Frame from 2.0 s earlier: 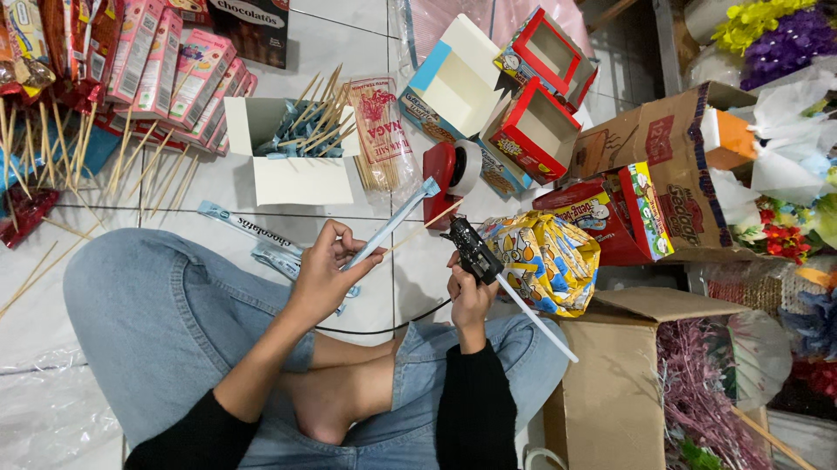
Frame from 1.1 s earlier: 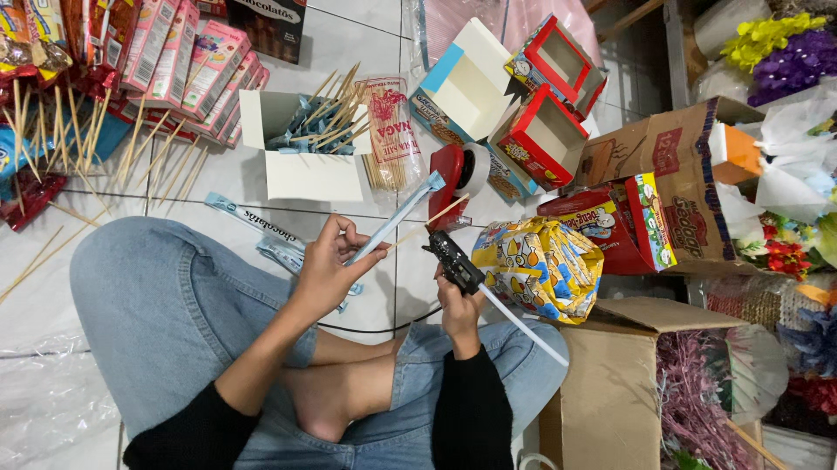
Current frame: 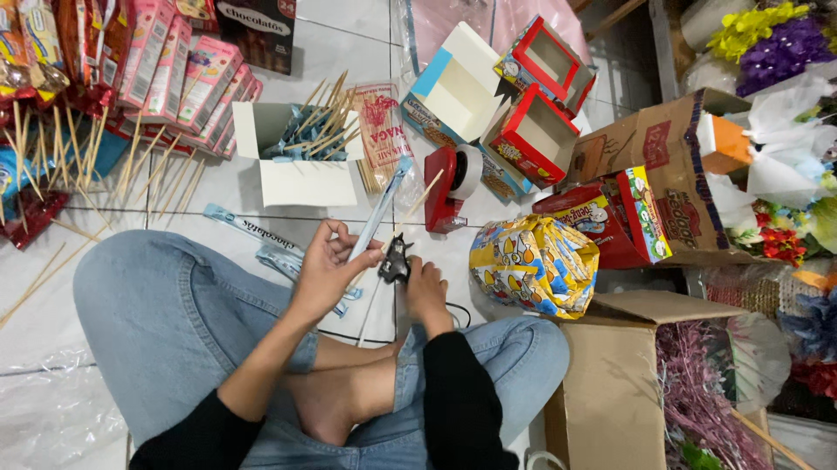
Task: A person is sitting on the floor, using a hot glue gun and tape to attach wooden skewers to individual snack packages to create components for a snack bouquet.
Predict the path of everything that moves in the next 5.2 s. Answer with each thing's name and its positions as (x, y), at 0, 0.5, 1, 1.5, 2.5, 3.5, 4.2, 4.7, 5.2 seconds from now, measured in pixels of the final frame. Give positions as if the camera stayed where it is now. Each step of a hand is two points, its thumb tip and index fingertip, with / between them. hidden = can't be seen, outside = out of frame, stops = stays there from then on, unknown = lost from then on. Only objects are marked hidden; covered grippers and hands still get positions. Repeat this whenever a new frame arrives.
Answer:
light blue wafer stick packet: (381, 210) (383, 222) (371, 215) (372, 217) (367, 221) (412, 263) (406, 295) (371, 230) (362, 228)
wooden skewer: (404, 218) (420, 232) (415, 269) (389, 268) (390, 271) (373, 334) (323, 366) (393, 302) (383, 305)
left hand: (379, 253)/(347, 240) (386, 262)/(361, 252) (374, 251)/(369, 236) (376, 257)/(365, 226) (378, 266)/(372, 237) (406, 303)/(398, 284) (389, 321)/(391, 316) (386, 265)/(374, 265) (378, 258)/(367, 257)
right hand: (405, 285)/(410, 262) (371, 286)/(369, 282) (391, 329)/(395, 324) (388, 340)/(391, 335) (391, 343)/(392, 342) (404, 271)/(404, 251) (443, 242)/(440, 216) (385, 303)/(401, 280) (377, 305)/(379, 293)

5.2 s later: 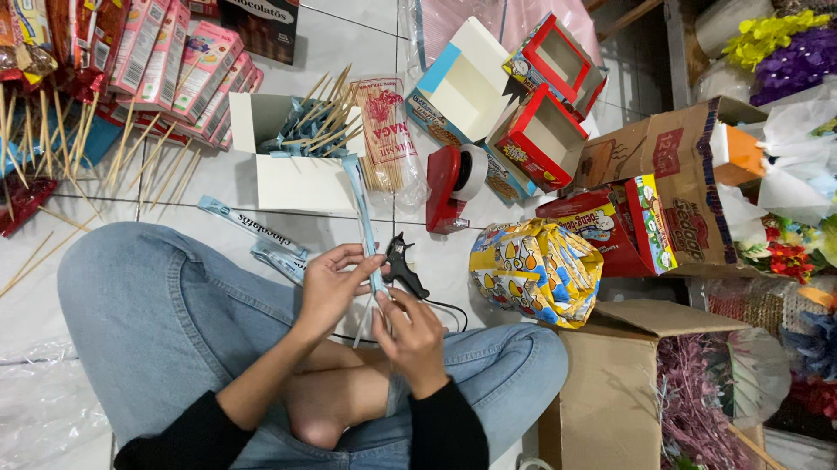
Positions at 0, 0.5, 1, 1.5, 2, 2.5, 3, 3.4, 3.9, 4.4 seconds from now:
light blue wafer stick packet: (365, 227) (396, 237) (393, 235) (393, 234) (401, 249) (409, 272) (412, 272) (418, 274) (415, 272) (407, 251)
wooden skewer: (383, 308) (384, 324) (383, 324) (382, 322) (376, 341) (369, 355) (369, 354) (365, 356) (361, 360) (360, 339)
left hand: (379, 259)/(368, 257) (398, 277)/(393, 257) (395, 274)/(390, 254) (395, 276)/(390, 256) (398, 288)/(391, 268) (402, 308)/(401, 289) (403, 309)/(402, 287) (405, 307)/(405, 285) (401, 301)/(405, 253) (397, 283)/(402, 251)
right hand: (377, 308)/(380, 296) (464, 217)/(464, 215) (467, 227)/(463, 236) (456, 229)/(455, 234) (437, 245)/(436, 239) (413, 270)/(412, 266) (409, 271)/(431, 219) (426, 257)/(463, 213) (460, 232)/(498, 206) (464, 211)/(469, 215)

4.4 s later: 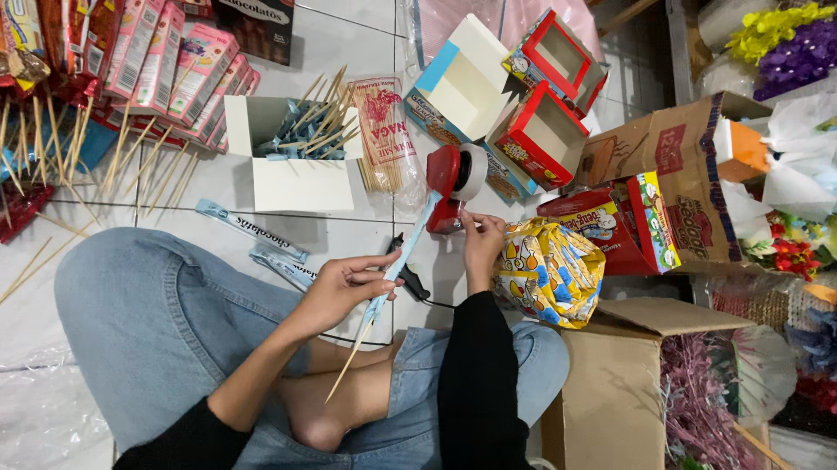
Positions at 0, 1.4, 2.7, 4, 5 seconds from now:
light blue wafer stick packet: (404, 255) (404, 254) (408, 243) (309, 137) (290, 131)
wooden skewer: (357, 345) (367, 343) (374, 341) (413, 112) (333, 113)
left hand: (394, 287)/(399, 255) (391, 307)/(399, 257) (396, 310)/(397, 248) (252, 220)/(265, 204) (251, 176)/(255, 145)
right hand: (463, 212)/(468, 215) (436, 249)/(433, 243) (381, 290)/(411, 242) (332, 131)/(381, 103) (278, 168)/(285, 166)

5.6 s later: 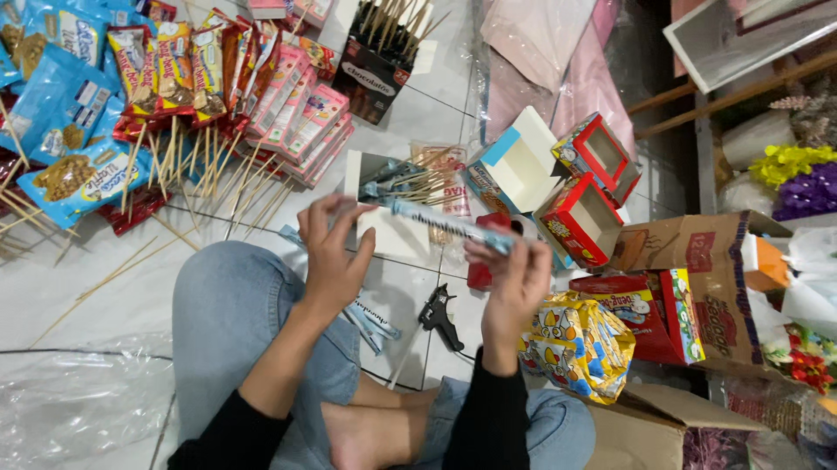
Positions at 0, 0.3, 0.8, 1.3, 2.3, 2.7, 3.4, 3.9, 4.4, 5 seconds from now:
light blue wafer stick packet: (451, 226) (451, 308) (450, 323) (417, 318) (404, 328) (413, 348) (435, 304) (411, 255) (443, 236) (456, 277)
wooden skewer: hidden hidden hidden hidden hidden hidden hidden hidden (446, 261) (442, 360)
left hand: (372, 226)/(375, 209) (422, 286)/(426, 264) (449, 319)/(456, 301) (406, 292)/(424, 282) (403, 280)/(408, 279) (443, 319)/(442, 311) (450, 344)/(456, 317) (404, 280)/(405, 258) (428, 285)/(442, 267) (454, 320)/(461, 307)
right hand: (520, 244)/(506, 240) (487, 374)/(482, 376) (439, 343)/(443, 325) (416, 354)/(431, 335) (409, 376)/(417, 333) (408, 358)/(401, 345) (415, 339)/(424, 327) (465, 246)/(456, 248) (462, 253)/(460, 253) (435, 368)/(435, 359)

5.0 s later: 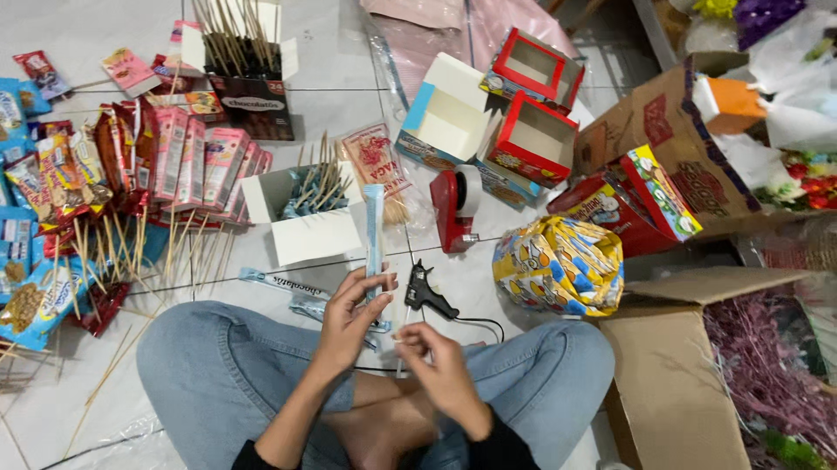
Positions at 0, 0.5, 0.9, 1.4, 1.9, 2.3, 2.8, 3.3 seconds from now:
black hot glue gun: (422, 291) (421, 288) (432, 262) (453, 276) (451, 261) (463, 257) (459, 259) (447, 270)
light blue wafer stick packet: (375, 255) (352, 244) (367, 245) (395, 259) (372, 250) stops
wooden skewer: (403, 337) (355, 283) (364, 279) (413, 279) (389, 268) (404, 260) stops
left hand: (387, 296)/(394, 281) (365, 285)/(368, 269) (366, 286)/(376, 276) (403, 309)/(401, 303) (381, 291)/(386, 282) stops
right hand: (397, 347)/(397, 338) (441, 316)/(442, 279) (439, 288)/(443, 257) (400, 292)/(408, 289) (437, 274)/(425, 276) (453, 271)/(437, 275) (449, 273)/(434, 281) (439, 284)/(426, 294)

